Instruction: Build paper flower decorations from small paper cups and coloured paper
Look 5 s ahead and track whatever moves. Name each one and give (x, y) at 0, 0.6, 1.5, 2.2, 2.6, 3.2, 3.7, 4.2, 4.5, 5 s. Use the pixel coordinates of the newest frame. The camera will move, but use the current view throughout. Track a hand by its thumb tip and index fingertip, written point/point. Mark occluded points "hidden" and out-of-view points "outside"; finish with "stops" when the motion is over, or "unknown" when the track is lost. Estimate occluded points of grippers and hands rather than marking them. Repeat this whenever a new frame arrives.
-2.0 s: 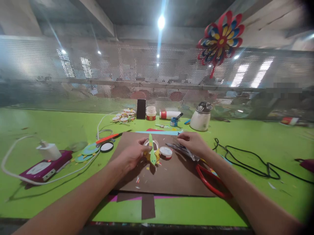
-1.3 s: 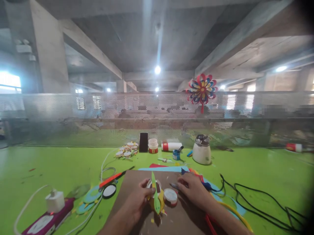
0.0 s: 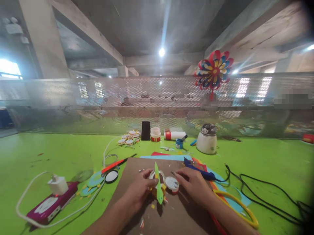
blue hot glue gun: (199, 172) (199, 172) (191, 168) (197, 157) (190, 160) (189, 172) (182, 178) (182, 180) stops
left hand: (161, 181)/(160, 172) (162, 185)/(161, 176) (159, 184)/(158, 174) (160, 183)/(158, 175) (159, 183)/(158, 173) (157, 187)/(158, 179) (157, 188)/(156, 183) stops
right hand: (177, 172)/(175, 177) (176, 176)/(172, 171) (196, 169)/(191, 165) (199, 165)/(196, 163) (192, 165)/(189, 172) (189, 185)/(193, 191) (185, 191)/(180, 185) (185, 190)/(181, 187) (183, 190)/(186, 192) (179, 190)/(187, 195)

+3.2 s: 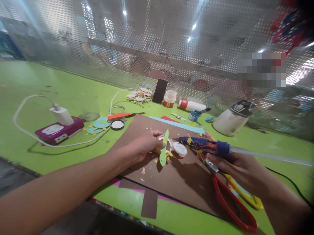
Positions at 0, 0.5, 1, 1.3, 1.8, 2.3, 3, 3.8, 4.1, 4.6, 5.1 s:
blue hot glue gun: (207, 145) (195, 149) (193, 150) (192, 149) (191, 149) (191, 149) (190, 149) (189, 149) (190, 150) (192, 151) (200, 147)
left hand: (165, 148)/(167, 141) (165, 149)/(164, 144) (165, 149)/(165, 146) (164, 149)/(164, 145) (165, 149)/(165, 144) (164, 149)/(163, 145) (163, 150)/(164, 146) (164, 150)/(162, 144) (163, 150)/(161, 144) (162, 149)/(161, 143) (163, 149)/(164, 142)
right hand: (207, 157)/(204, 163) (198, 161)/(190, 153) (197, 160)/(190, 155) (194, 159)/(193, 160) (191, 158)/(195, 164) (191, 157)/(197, 167) (190, 156)/(193, 165) (190, 158)/(192, 164) (190, 158)/(193, 165) (195, 160)/(192, 157) (201, 158)/(201, 163)

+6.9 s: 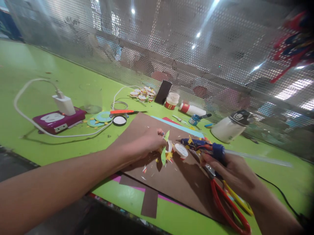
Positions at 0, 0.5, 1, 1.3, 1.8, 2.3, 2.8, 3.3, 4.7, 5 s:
white paper cup ring with green and yellow paper cutouts: (166, 147) (167, 143) (169, 144) (171, 147) (173, 151) (172, 156) (172, 160) (172, 160) (175, 156) (175, 155)
blue hot glue gun: (204, 148) (207, 144) (199, 153) (201, 155) stops
left hand: (166, 148)/(165, 142) (168, 143)/(169, 132) (173, 144)/(171, 136) (176, 146)/(173, 138) (182, 151)/(176, 141) (181, 152)/(177, 151) (179, 154)/(179, 154) (183, 153)/(178, 154) (175, 156)/(179, 151) (178, 157)/(179, 151)
right hand: (203, 156)/(203, 164) (204, 148)/(204, 144) (205, 161)/(197, 149) (208, 153)/(203, 143) (191, 150)/(186, 149) (183, 155)/(177, 153) (183, 158)/(178, 160) (177, 158)/(179, 163) (190, 150)/(191, 153) (187, 153)/(184, 154)

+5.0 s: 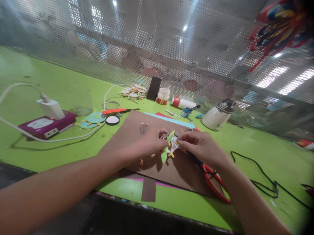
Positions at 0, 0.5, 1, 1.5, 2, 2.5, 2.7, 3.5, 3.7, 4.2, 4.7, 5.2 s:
left hand: (171, 147)/(172, 141) (170, 145)/(169, 147) (169, 146)/(170, 146) (168, 147)/(171, 142) (169, 140)/(170, 133) (166, 140)/(170, 132) stops
right hand: (178, 142)/(176, 144) (176, 144)/(171, 132) (174, 143)/(169, 133) (177, 137)/(174, 132) (177, 138)/(178, 146) (176, 140)/(177, 145) (176, 139)/(177, 144) (177, 141)/(178, 146) (178, 141)/(178, 146) (177, 142)/(178, 147) (177, 142)/(179, 148) (179, 139)/(177, 141)

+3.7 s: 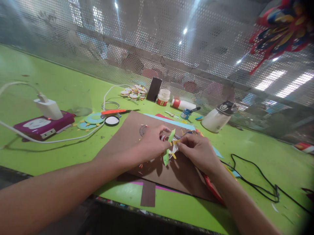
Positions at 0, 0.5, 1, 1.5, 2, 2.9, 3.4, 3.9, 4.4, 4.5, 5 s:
right hand: (179, 144)/(179, 148) (178, 144)/(178, 149) (178, 144)/(179, 150) (180, 141)/(178, 144) (178, 143)/(178, 149) (183, 136)/(180, 141) (179, 142)/(175, 147) (187, 137)/(183, 138) (177, 138)/(176, 134) (178, 137)/(177, 133) (182, 136)/(178, 134)

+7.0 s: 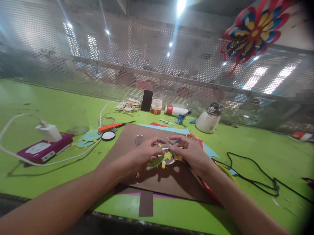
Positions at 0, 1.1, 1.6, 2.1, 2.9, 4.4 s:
white paper cup ring with green and yellow paper cutouts: (164, 155) (160, 147) (155, 139) (155, 141) (157, 148) (157, 150)
blue hot glue gun: (184, 152) (184, 152) (179, 146) (193, 136) (180, 142) (177, 143)
left hand: (169, 153)/(169, 145) (160, 148)/(161, 143) (156, 139)/(153, 135) (155, 141)/(153, 136) (157, 149)/(156, 145) (156, 150)/(156, 147)
right hand: (168, 148)/(169, 140) (184, 133)/(182, 135) (184, 154)/(184, 151) (192, 143)/(189, 141) (182, 150)/(183, 156) (178, 149)/(185, 158)

